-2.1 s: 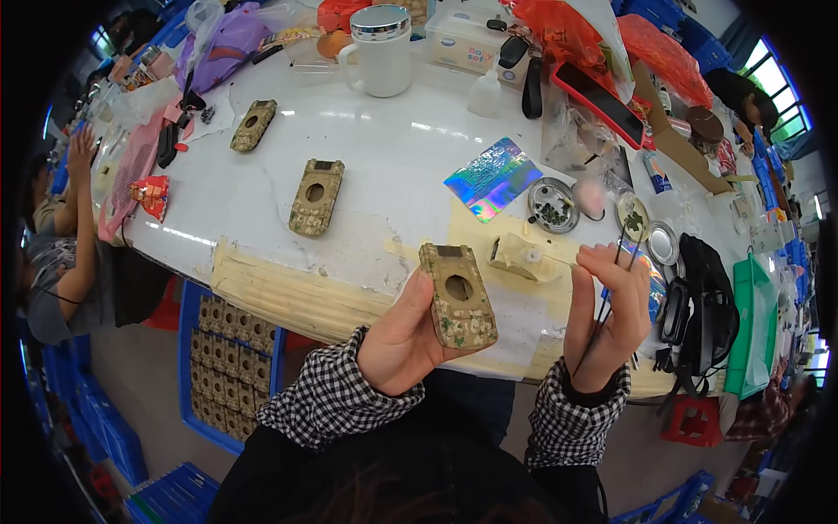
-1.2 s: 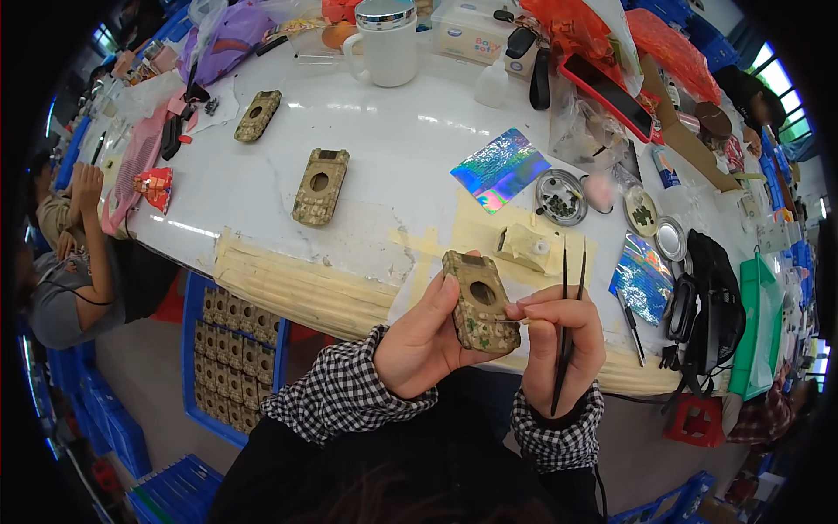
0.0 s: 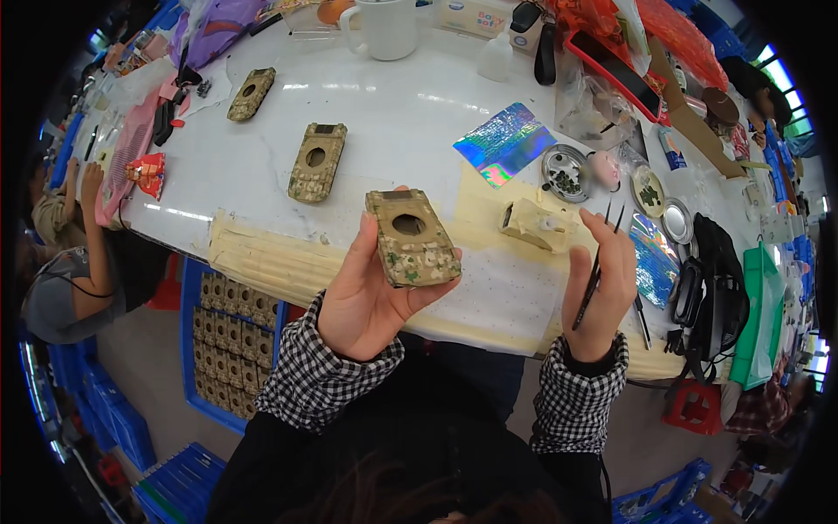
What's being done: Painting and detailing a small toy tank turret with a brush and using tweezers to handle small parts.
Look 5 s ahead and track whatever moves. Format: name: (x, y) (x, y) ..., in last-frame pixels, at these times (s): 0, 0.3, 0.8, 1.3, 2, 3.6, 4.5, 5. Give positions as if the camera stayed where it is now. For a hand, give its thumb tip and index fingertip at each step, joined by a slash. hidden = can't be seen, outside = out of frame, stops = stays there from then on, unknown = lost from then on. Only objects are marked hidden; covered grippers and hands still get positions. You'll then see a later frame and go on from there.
camouflage toy tank hull: (412, 237) (407, 229) (410, 234) (413, 239) (414, 241) hidden (415, 240) (451, 264)
black tweezers: (596, 269) (555, 331) (538, 305) (535, 304) (536, 304) (537, 304) (548, 302) (578, 306)
thin applicator stick: (568, 216) (555, 230) stops
right hand: (573, 244)/(589, 220) (532, 325)/(557, 280) (500, 299)/(506, 294) (499, 299)/(505, 292) (497, 299)/(504, 292) (499, 299)/(506, 292) (517, 297)/(520, 293) (539, 299)/(537, 291)

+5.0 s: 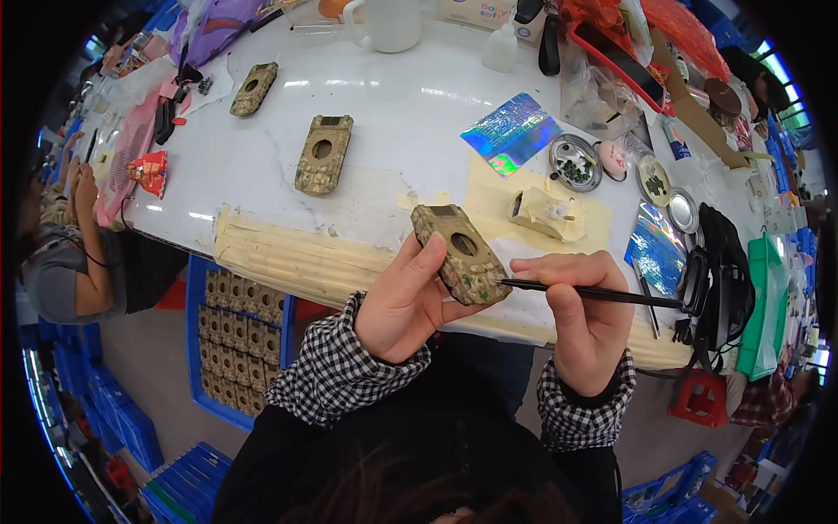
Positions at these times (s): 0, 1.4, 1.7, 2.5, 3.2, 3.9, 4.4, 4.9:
black tweezers: (591, 292) (577, 281) (576, 281) (576, 282) (575, 283) (575, 283) (588, 313) (574, 324)
left hand: (423, 228)/(475, 232) (428, 229)/(476, 234) (438, 232)/(471, 226) (439, 232)/(471, 226) (430, 226)/(478, 231) (429, 227)/(476, 232) (429, 226)/(480, 227) (436, 229)/(484, 227)
right hand: (552, 286)/(550, 278) (540, 275)/(536, 270) (537, 275)/(534, 270) (536, 274)/(536, 271) (534, 275)/(534, 272) (532, 279)/(532, 269) (537, 303)/(545, 283) (520, 307)/(529, 290)

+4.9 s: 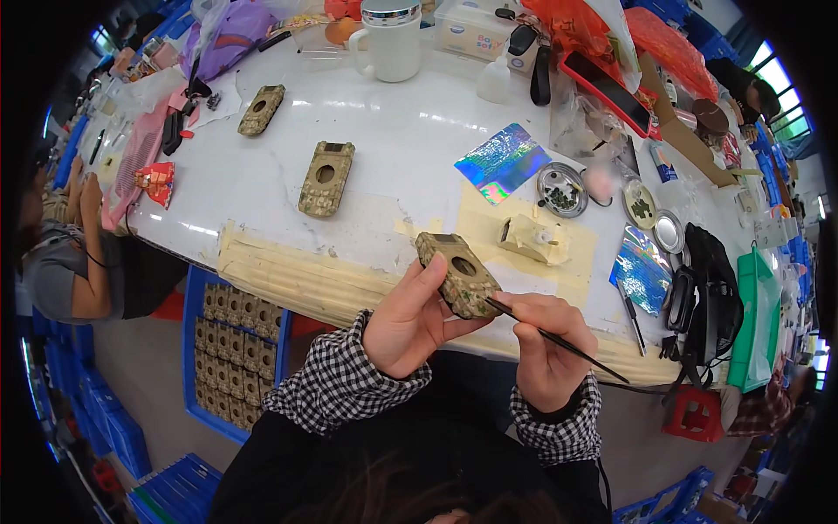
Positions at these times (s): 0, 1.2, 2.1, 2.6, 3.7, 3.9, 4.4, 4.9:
black tweezers: (557, 339) (557, 335) (584, 274) (561, 310) (551, 306) (550, 306) (598, 275) (593, 306)
thin applicator stick: (551, 242) (551, 242) (556, 239) (494, 290) (488, 297) (487, 297) (567, 236) (550, 276)
right hand: (506, 324)/(514, 309) (512, 324)/(519, 307) (564, 246)/(574, 238) (517, 293)/(522, 285) (506, 289)/(514, 284) (506, 288)/(514, 283) (583, 237)/(588, 239) (556, 274)/(570, 267)

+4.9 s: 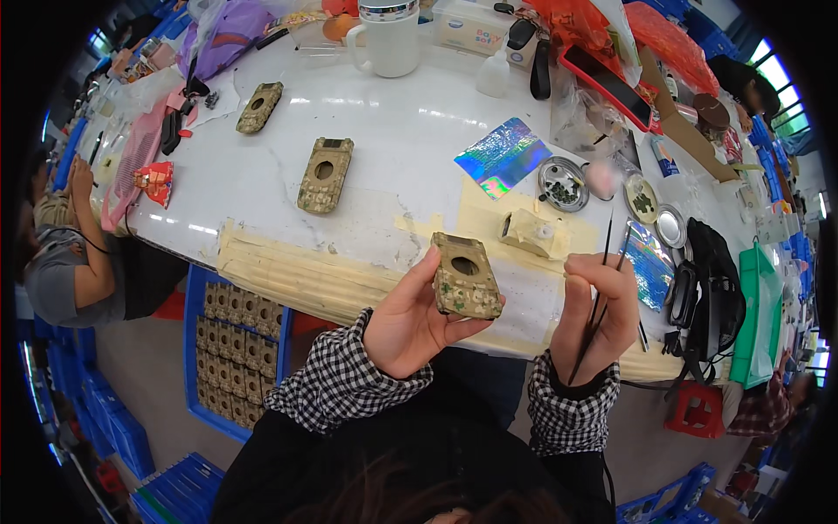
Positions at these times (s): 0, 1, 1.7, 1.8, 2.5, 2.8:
black tweezers: (597, 301) (550, 300) (579, 262) (575, 260) (581, 349) (576, 348)
thin applicator stick: (554, 271) (489, 286) (555, 228) (550, 229) (552, 235) (552, 235)
right hand: (560, 269)/(573, 262) (505, 282)/(513, 278) (562, 232)/(573, 229) (558, 234)/(570, 225) (555, 344)/(555, 337) (548, 340)/(549, 333)

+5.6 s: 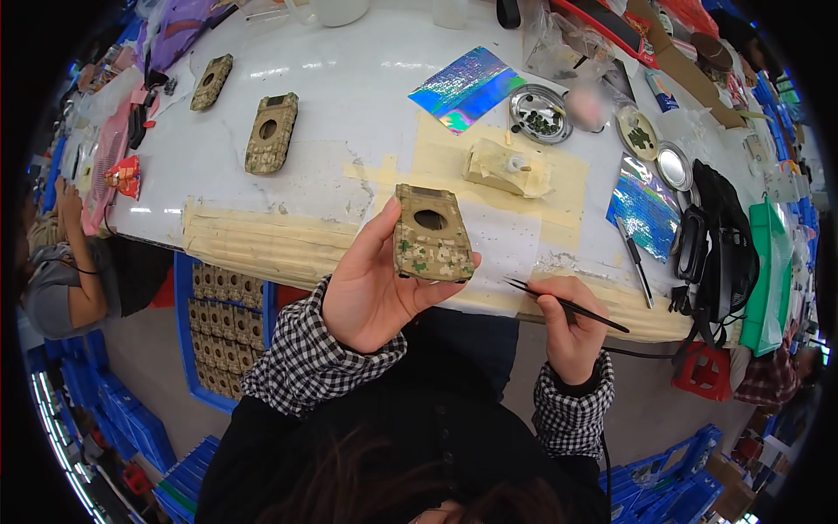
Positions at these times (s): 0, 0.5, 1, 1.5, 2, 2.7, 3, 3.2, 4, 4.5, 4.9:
camouflage toy tank hull: (432, 232) (432, 232) (432, 232) (432, 232) (432, 232) (439, 232) (445, 236) stops
black tweezers: (567, 304) (562, 305) (565, 305) (564, 305) (564, 306) (605, 296) (577, 268) (564, 259) (555, 262) stops
right hand: (536, 296)/(536, 286) (531, 297)/(531, 290) (532, 297)/(533, 291) (532, 297)/(533, 290) (531, 298)/(532, 291) (565, 289)/(556, 272) (506, 266)/(496, 250) (495, 262)/(487, 246) (484, 263)/(482, 248) stops

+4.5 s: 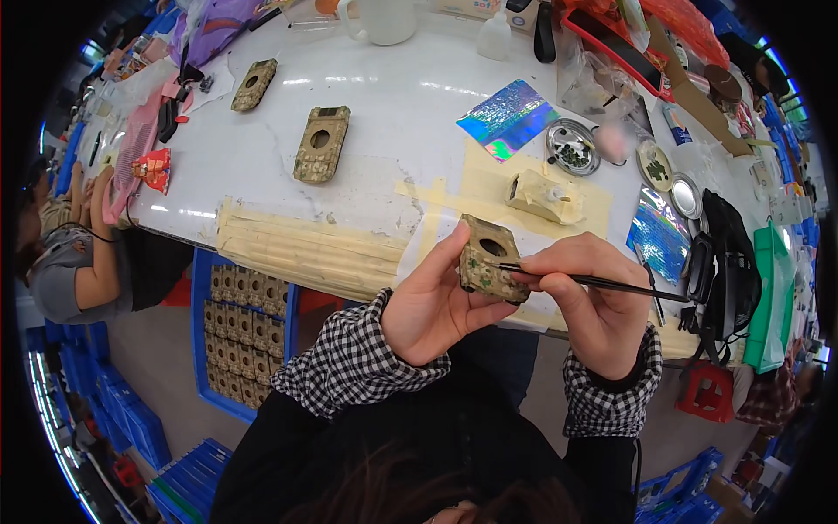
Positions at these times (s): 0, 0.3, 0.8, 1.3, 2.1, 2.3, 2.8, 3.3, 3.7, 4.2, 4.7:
camouflage toy tank hull: (492, 258) (493, 258) (493, 257) (493, 257) (491, 257) (493, 256) (493, 255) (449, 229) (369, 155) (387, 168) (371, 161)
black tweezers: (593, 282) (593, 280) (593, 279) (593, 280) (590, 280) (591, 279) (591, 280) (655, 268) (660, 238) (659, 255) (670, 270)
left hand: (447, 223)/(509, 236) (448, 222)/(508, 236) (449, 220)/(509, 237) (448, 221)/(507, 238) (448, 221)/(506, 238) (449, 220)/(505, 238) (451, 220)/(504, 239) (396, 199)/(466, 203) (331, 143)/(390, 133) (344, 153)/(399, 144) (329, 149)/(390, 138)
right hand: (535, 280)/(533, 264) (534, 279)/(534, 261) (536, 277)/(533, 261) (536, 277)/(533, 261) (532, 279)/(532, 261) (533, 277)/(533, 259) (534, 277)/(533, 259) (661, 274)/(639, 242) (646, 205)/(652, 212) (663, 218)/(661, 228) (662, 242)/(660, 245)

